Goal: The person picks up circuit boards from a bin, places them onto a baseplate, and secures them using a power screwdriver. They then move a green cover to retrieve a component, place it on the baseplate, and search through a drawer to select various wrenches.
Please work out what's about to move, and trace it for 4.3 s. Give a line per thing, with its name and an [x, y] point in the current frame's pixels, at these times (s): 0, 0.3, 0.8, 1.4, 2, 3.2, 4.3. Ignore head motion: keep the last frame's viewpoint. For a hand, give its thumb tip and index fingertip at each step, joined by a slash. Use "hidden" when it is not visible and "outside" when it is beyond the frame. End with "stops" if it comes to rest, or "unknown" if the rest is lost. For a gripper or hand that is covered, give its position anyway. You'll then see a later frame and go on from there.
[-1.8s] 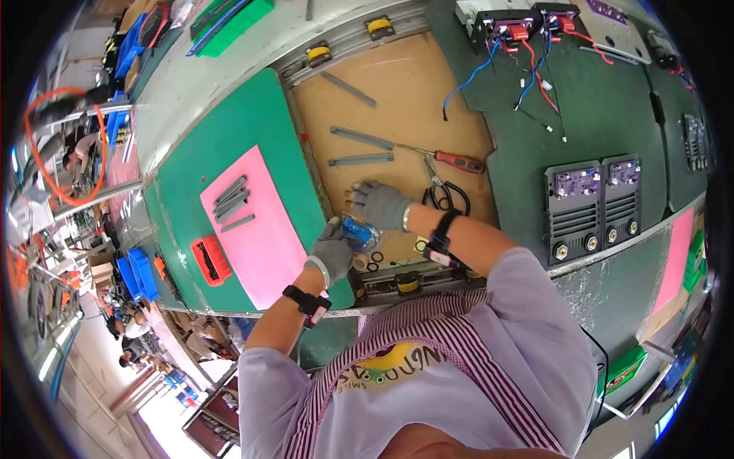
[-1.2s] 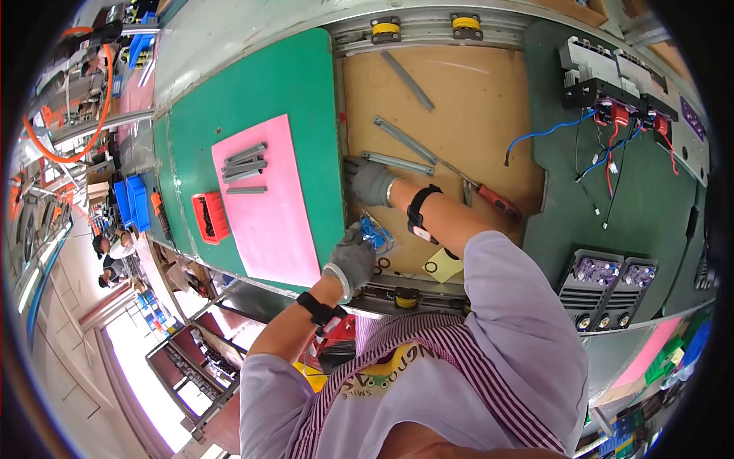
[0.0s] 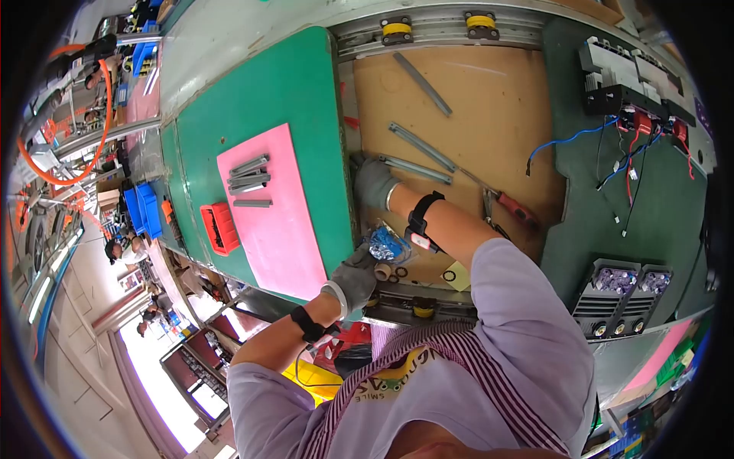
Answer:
green cover board: [264, 166] [265, 163] [268, 173] [268, 202] stops
small cardboard box of screwdrivers and tools: hidden [366, 166] [394, 169] stops
large silver ratchet wrench: hidden hidden [400, 207] [400, 207] [420, 236] [436, 246] [345, 282]
silver combination wrench: hidden hidden hidden hidden hidden [434, 248] [355, 310]
left hand: [374, 280]/[383, 263] [373, 280]/[388, 262] [376, 277]/[386, 262] [347, 275]/[332, 254] [347, 277]/[332, 257] [347, 277]/[332, 257] [355, 298]/[367, 290]
right hand: [357, 182]/[356, 171] [371, 185]/[359, 176] [437, 204]/[429, 190] [450, 229]/[454, 208] [455, 243]/[458, 242] [472, 276]/[469, 261] [422, 209]/[424, 201]

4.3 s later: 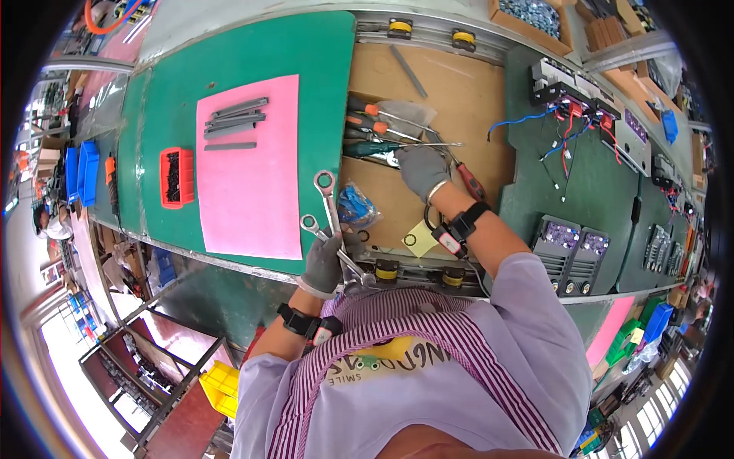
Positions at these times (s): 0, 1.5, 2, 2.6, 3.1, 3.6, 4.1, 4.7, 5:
large silver ratchet wrench: [331, 216] [368, 217] [368, 217] [395, 232] [427, 361] [433, 401] [402, 353] [345, 288] [328, 274]
silver combination wrench: [337, 250] [338, 255] [349, 228] hidden hidden hidden hidden hidden hidden
silver ratchet wrench: hidden [371, 155] [382, 150] [474, 245] [439, 386] [407, 405] [373, 378] [330, 342] [316, 324]
left hand: [340, 234]/[350, 230] [344, 265]/[352, 260] [364, 249]/[351, 230] [393, 258]/[397, 248] [393, 380]/[394, 371] [413, 411]/[408, 399] [380, 368]/[374, 361] [335, 309]/[341, 304] [317, 292]/[323, 291]
right hand: [401, 164]/[401, 159] [388, 151]/[391, 152] [394, 156]/[398, 146] [479, 292]/[466, 261] [415, 402]/[432, 384] [386, 420]/[398, 402] [363, 396]/[371, 375] [342, 362]/[335, 336] [335, 351]/[324, 319]

